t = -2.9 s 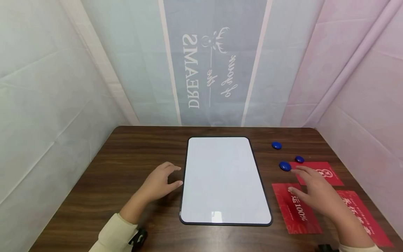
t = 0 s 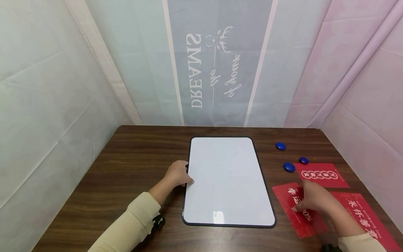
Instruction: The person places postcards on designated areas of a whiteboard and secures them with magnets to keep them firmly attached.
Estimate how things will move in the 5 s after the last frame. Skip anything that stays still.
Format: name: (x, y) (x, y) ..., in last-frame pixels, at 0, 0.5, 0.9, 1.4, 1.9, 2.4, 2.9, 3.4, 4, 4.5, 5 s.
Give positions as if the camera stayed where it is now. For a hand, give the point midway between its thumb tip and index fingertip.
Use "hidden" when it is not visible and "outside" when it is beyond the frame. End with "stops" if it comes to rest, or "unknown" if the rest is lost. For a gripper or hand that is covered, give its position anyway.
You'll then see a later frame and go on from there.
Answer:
red postcard with 幸运100% text: (300, 209) (299, 207) (299, 206) (299, 205) (301, 203) (305, 199) (297, 187) (291, 182) (280, 173) (271, 168) (263, 166)
right hand: (301, 200) (298, 199) (299, 197) (298, 196) (304, 190) (312, 184) (311, 176) (304, 171) (294, 162) (285, 156) (276, 155)

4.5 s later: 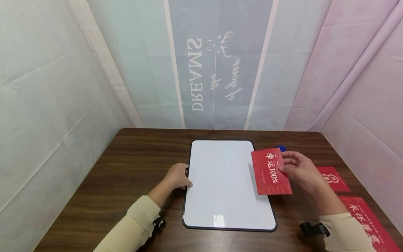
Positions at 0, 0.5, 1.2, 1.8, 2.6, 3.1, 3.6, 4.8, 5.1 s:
red postcard with 幸运100% text: (271, 172) (263, 169) (253, 163) (248, 159) (243, 156) (242, 160) stops
right hand: (285, 159) (276, 158) (266, 154) (261, 149) (256, 148) (255, 154) (254, 157) stops

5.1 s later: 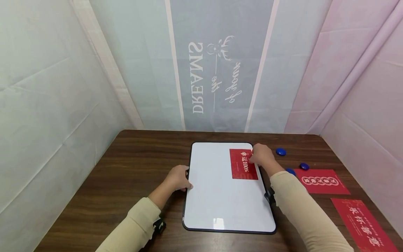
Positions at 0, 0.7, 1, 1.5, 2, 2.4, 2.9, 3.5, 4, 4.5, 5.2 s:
round blue magnet: (281, 152) hidden hidden hidden (276, 148) (277, 149) (277, 149) (271, 149) (266, 149) (259, 148) (250, 147)
right hand: (255, 159) (265, 152) (271, 150) (278, 149) (279, 151) (281, 152) (280, 153) (273, 153) (268, 152) (261, 151) (251, 150)

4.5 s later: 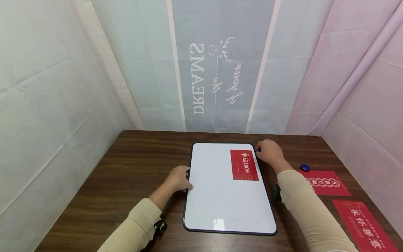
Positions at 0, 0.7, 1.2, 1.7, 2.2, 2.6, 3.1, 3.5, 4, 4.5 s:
round blue magnet: (260, 149) (251, 148) (244, 149) stops
right hand: (262, 152) (251, 150) (244, 152) (242, 153) (243, 152) (247, 152) (251, 154) (257, 158) (273, 162) (301, 171)

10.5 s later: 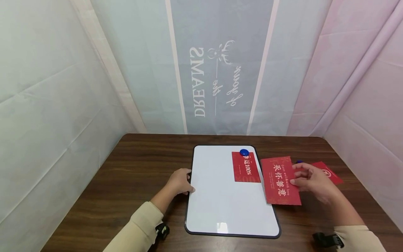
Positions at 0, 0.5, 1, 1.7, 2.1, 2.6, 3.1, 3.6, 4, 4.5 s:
red postcard with 永怀善意 text: (280, 181) (263, 180) (247, 175) (233, 171) (226, 170) (218, 168) (213, 167) stops
right hand: (295, 175) (275, 174) (260, 169) (245, 165) (238, 165) (229, 162) (224, 161) (220, 164) stops

